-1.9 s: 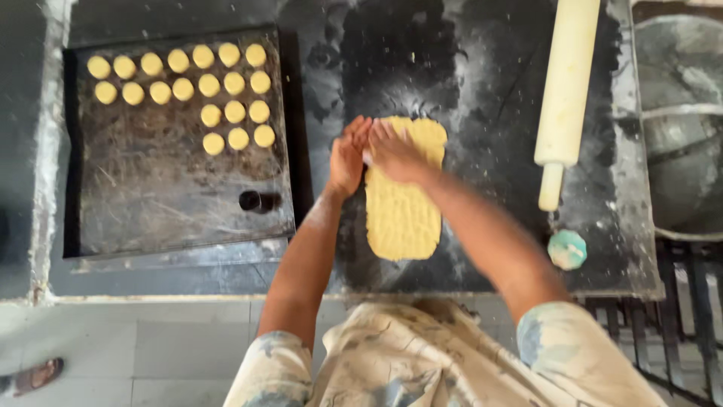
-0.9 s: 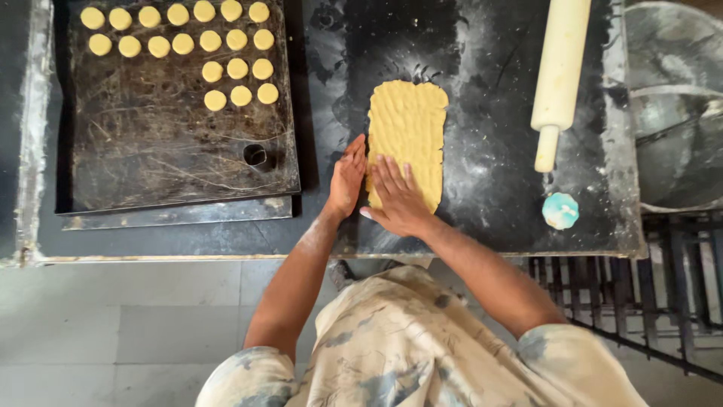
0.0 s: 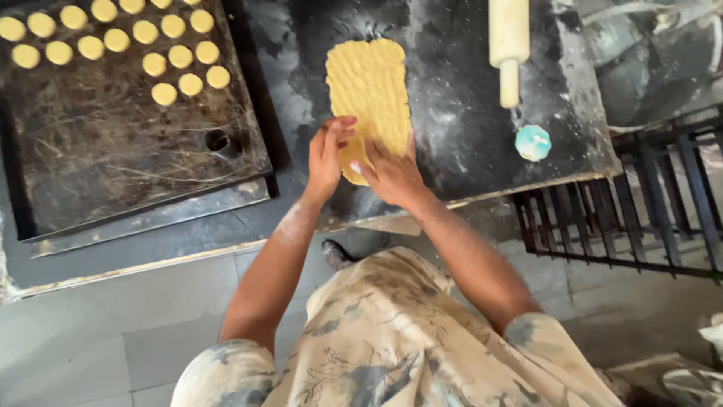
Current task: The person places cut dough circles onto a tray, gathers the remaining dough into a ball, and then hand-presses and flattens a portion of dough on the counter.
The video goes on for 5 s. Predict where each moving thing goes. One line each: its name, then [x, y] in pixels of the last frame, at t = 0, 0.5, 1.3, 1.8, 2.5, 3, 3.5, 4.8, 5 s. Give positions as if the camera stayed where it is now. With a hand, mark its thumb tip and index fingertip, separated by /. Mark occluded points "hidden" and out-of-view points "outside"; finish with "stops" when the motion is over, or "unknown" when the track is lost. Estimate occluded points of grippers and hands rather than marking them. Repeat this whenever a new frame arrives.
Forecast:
yellow dough slab: [369, 111] [391, 116] [393, 90] [377, 95] [376, 92] [394, 133] [398, 120] [373, 97] [380, 96]
left hand: [334, 129]/[349, 125] [382, 113]/[387, 107] [430, 155]/[416, 123] [411, 141]/[392, 130] [383, 348]/[420, 340] outside outside [406, 152]/[402, 128] [399, 159]/[386, 132]
right hand: [363, 170]/[373, 148] [419, 159]/[407, 142] [449, 131]/[452, 118] [387, 152]/[394, 128] [372, 146]/[379, 129] [404, 213]/[409, 191] [390, 201]/[397, 170] [380, 160]/[393, 136] [382, 163]/[387, 142]

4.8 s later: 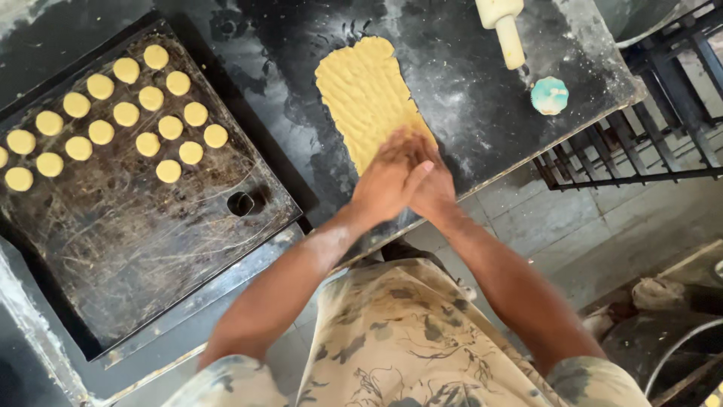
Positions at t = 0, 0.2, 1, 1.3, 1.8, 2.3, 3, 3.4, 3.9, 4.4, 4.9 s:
yellow dough slab: [374, 112] [377, 101] [380, 94] [377, 111] [382, 128] [384, 126] [390, 121] [386, 110] [373, 111] [354, 106] [365, 115]
left hand: [431, 167]/[416, 138] [419, 165]/[394, 136] [421, 133]/[398, 99] [415, 126]/[387, 91] [411, 94]/[394, 105] [409, 80]/[383, 72] [405, 45]/[384, 25] [407, 85]/[383, 41] [405, 134]/[386, 93] [405, 158]/[393, 128] [417, 174]/[397, 156]
right hand: [399, 171]/[405, 141] [400, 171]/[398, 146] [391, 119]/[390, 81] [387, 121]/[387, 90] [388, 128]/[388, 99] [375, 116]/[384, 86] [384, 55]/[383, 24] [387, 86]/[395, 47] [385, 132]/[391, 93] [388, 161]/[395, 131] [391, 194]/[392, 164]

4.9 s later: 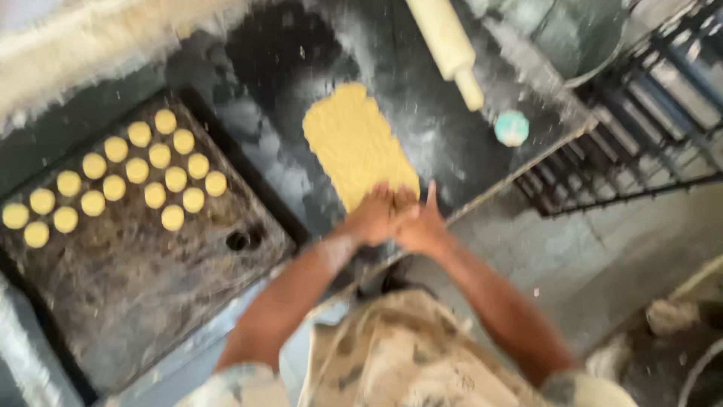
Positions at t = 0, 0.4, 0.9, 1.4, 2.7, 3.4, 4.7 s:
yellow dough slab: [360, 155] [363, 153] [367, 149] [372, 160] [383, 167] [397, 192] [385, 195]
left hand: [415, 204]/[395, 191] [413, 199]/[393, 184] [406, 159]/[382, 166] [403, 136]/[384, 133] [288, 128]/[310, 124] [321, 210]/[349, 200] [400, 209]/[394, 199]
right hand: [392, 226]/[390, 198] [389, 205]/[390, 172] [382, 189]/[382, 165] [382, 163]/[383, 135] [328, 141]/[332, 101] [365, 234]/[359, 190] [415, 251]/[424, 207]

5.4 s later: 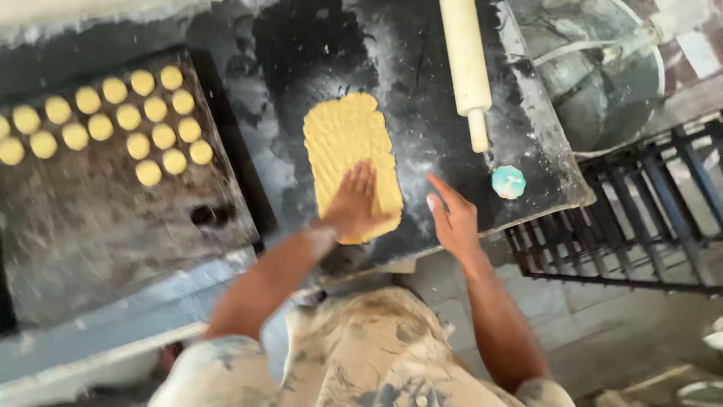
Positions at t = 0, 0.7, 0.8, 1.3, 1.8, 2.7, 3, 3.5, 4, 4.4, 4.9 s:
yellow dough slab: [352, 167] [357, 159] [360, 164] [370, 173] [383, 156] [382, 150] [371, 151] [371, 147] [383, 150] [376, 152] [370, 154]
left hand: [394, 209]/[369, 165] [420, 224]/[382, 187] [423, 219]/[384, 187] [443, 236]/[405, 211] [378, 244]/[372, 235] [373, 251]/[369, 236] [370, 249]/[367, 239] [366, 257]/[362, 245] [368, 256]/[363, 246] [344, 260]/[336, 252] [366, 177]/[324, 179]
right hand: [431, 196]/[431, 176] [427, 185]/[422, 168] [429, 192]/[424, 175] [364, 130]/[347, 68] [327, 169]/[307, 135] [331, 205]/[307, 165] [342, 209]/[317, 170] [362, 220]/[334, 185] [321, 202]/[303, 161] [333, 236]/[309, 192] [330, 142]/[314, 101]

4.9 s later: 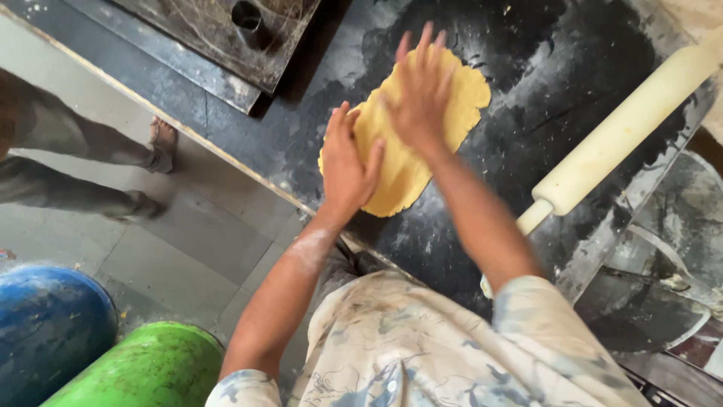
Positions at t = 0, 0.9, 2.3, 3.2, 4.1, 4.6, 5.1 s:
yellow dough slab: [403, 131] [397, 136] [422, 140] [414, 149] [406, 127] [418, 133] [422, 122]
left hand: [382, 143]/[349, 109] [399, 169]/[365, 120] [404, 146]/[376, 96] [412, 170]/[386, 113] [362, 155]/[347, 125] [417, 129]/[403, 65] [479, 124]/[478, 78]
right hand: [384, 89]/[408, 44] [415, 42]/outside [431, 92]/[429, 74] [393, 58]/[423, 22] [361, 115]/[382, 69] [473, 140]/[460, 118] [499, 257]/[475, 234]

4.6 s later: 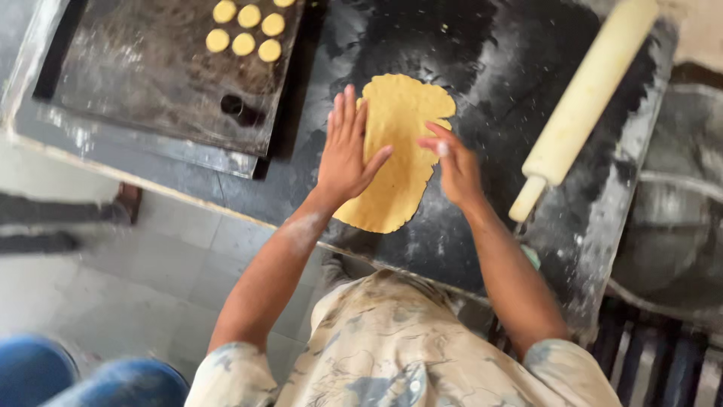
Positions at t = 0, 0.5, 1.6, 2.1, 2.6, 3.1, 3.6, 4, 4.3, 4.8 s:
yellow dough slab: [391, 153] [402, 139] [395, 138] [408, 141] [412, 148] [407, 158] [404, 152] [398, 157] stops
left hand: [389, 149]/[361, 100] [453, 127]/[443, 86] [446, 187]/[445, 137] [426, 191]/[434, 150] [438, 125]/[433, 70] [445, 114]/[441, 64] [456, 96]/[464, 52] [445, 88]/[457, 77] [446, 101]/[456, 99] [453, 79]/[454, 86]
right hand: [443, 145]/[430, 127] [500, 247]/[476, 229] [480, 233]/[476, 217] [469, 223]/[470, 206] [475, 227]/[476, 211] [480, 212]/[478, 197] [489, 187]/[486, 172] [466, 96]/[471, 87] [459, 111]/[465, 103] [417, 115]/[454, 88]

